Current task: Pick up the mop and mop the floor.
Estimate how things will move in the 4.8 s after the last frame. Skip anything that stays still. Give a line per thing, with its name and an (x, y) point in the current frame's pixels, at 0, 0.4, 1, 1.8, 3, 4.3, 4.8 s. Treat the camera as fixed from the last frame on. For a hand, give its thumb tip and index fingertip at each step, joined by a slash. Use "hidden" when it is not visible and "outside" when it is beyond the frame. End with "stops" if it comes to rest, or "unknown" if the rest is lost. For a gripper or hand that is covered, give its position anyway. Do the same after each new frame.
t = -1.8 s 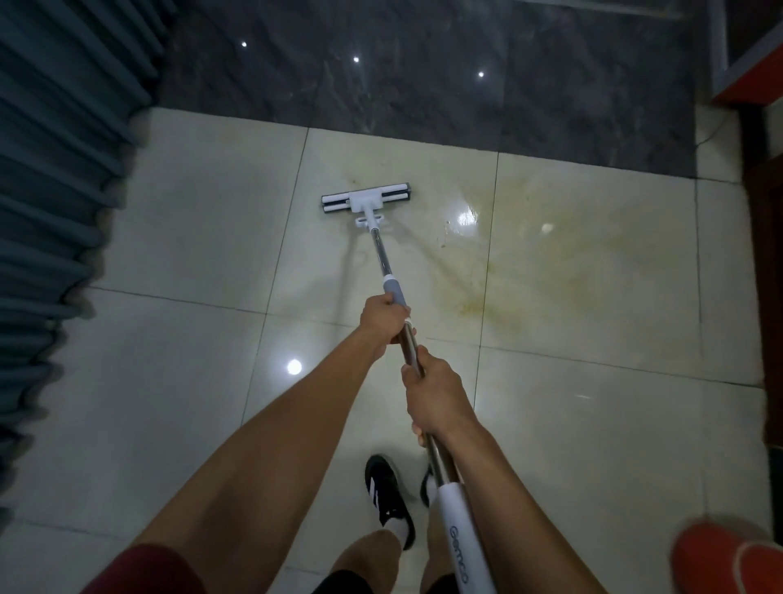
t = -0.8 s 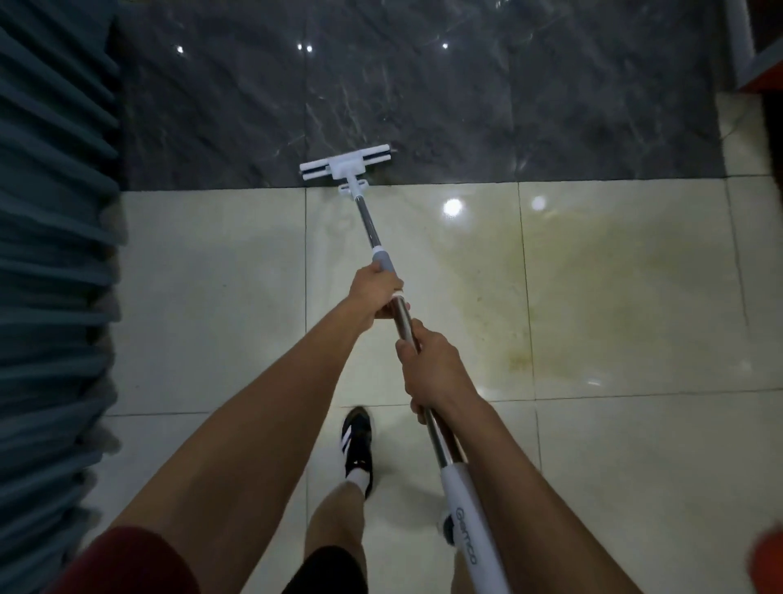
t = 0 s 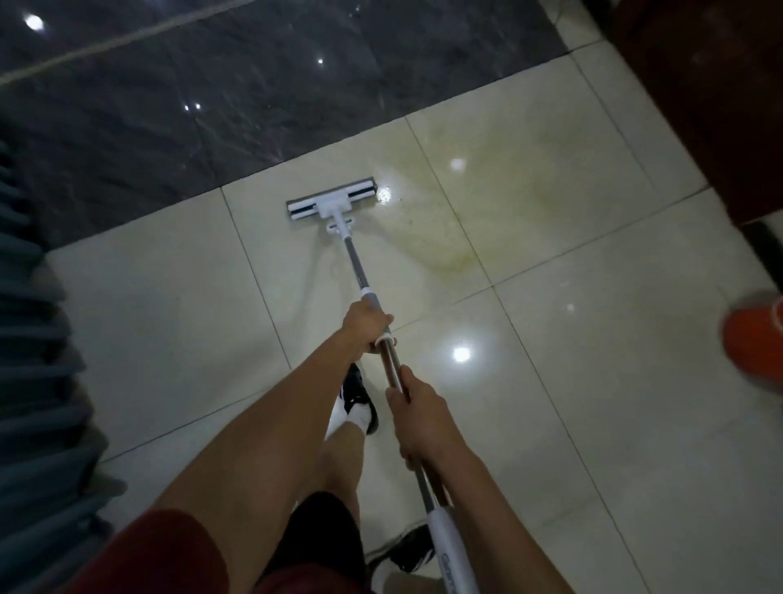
white sponge mop with metal handle: (385, 342) (478, 474) (462, 377) (413, 153) (464, 488) outside outside
left hand: (391, 318)/(383, 316) (484, 438)/(468, 422) (471, 353)/(444, 330) (419, 150)/(415, 152) (467, 465)/(445, 425) outside outside
right hand: (392, 386)/(392, 373) (495, 552)/(486, 533) (472, 425)/(472, 401) (411, 166)/(410, 171) (478, 571)/(475, 538) outside outside

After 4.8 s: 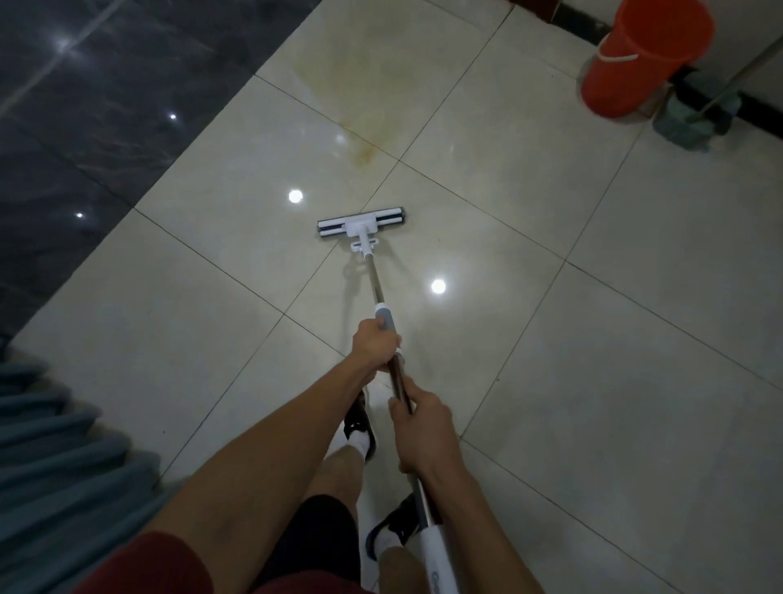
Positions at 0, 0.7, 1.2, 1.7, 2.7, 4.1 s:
white sponge mop with metal handle: (393, 360) (370, 152) (375, 30) outside outside outside
left hand: (396, 338)/(393, 332) (374, 148)/(368, 143) (376, 38)/(374, 45) outside outside outside
right hand: (395, 395)/(391, 376) (371, 154)/(371, 144) (382, 12)/(380, 23) outside outside outside

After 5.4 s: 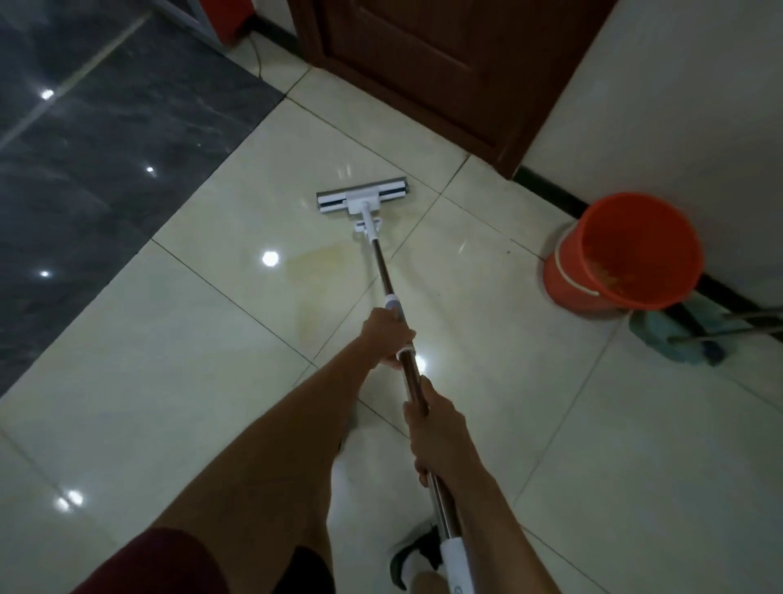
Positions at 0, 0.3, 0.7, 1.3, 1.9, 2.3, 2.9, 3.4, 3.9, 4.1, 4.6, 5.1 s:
white sponge mop with metal handle: (405, 350) (453, 434) (443, 367) (408, 192) (489, 278) (526, 388) (623, 571) outside (664, 557) (574, 504) (445, 369) (342, 276)
left hand: (409, 335)/(406, 329) (452, 409)/(444, 399) (443, 352)/(436, 345) (416, 178)/(406, 184) (481, 262)/(469, 271) (509, 361)/(492, 369) (584, 518)/(574, 524) (704, 574)/(654, 558) (610, 503)/(572, 495) (531, 457)/(513, 455) (423, 347)/(420, 351) (332, 260)/(329, 270)
right hand: (410, 396)/(412, 382) (464, 505)/(463, 479) (456, 414)/(452, 399) (409, 213)/(413, 210) (544, 334)/(515, 292) (613, 465)/(562, 406) outside outside outside outside/(608, 524) (501, 420)/(458, 368) (376, 299)/(342, 264)

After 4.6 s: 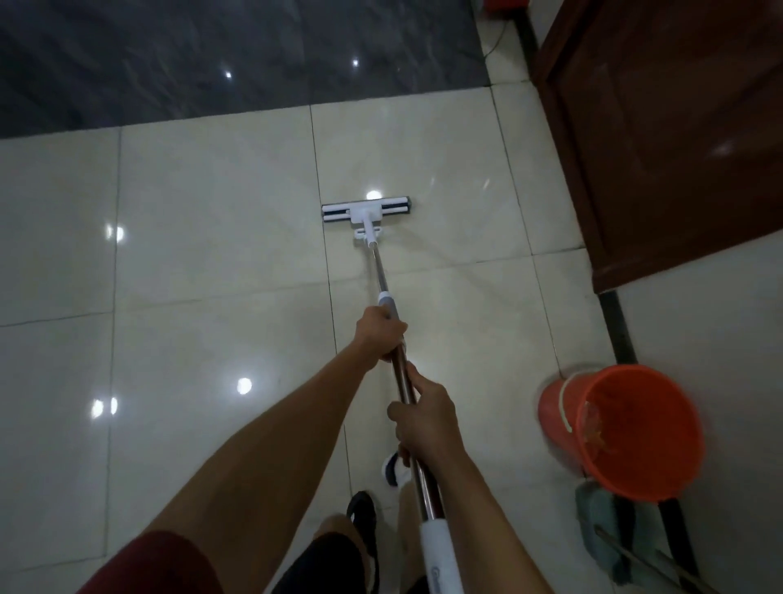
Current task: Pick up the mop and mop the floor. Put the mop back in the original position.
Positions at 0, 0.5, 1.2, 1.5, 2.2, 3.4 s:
white sponge mop with metal handle: (398, 350) (394, 231) (449, 228) (528, 277) (767, 342) outside
left hand: (400, 327)/(396, 328) (399, 217)/(392, 223) (422, 234)/(427, 213) (500, 281)/(497, 258) (704, 342)/(699, 333) outside
right hand: (397, 408)/(404, 353) (397, 261)/(400, 221) (473, 257)/(478, 227) (585, 311)/(574, 288) outside outside

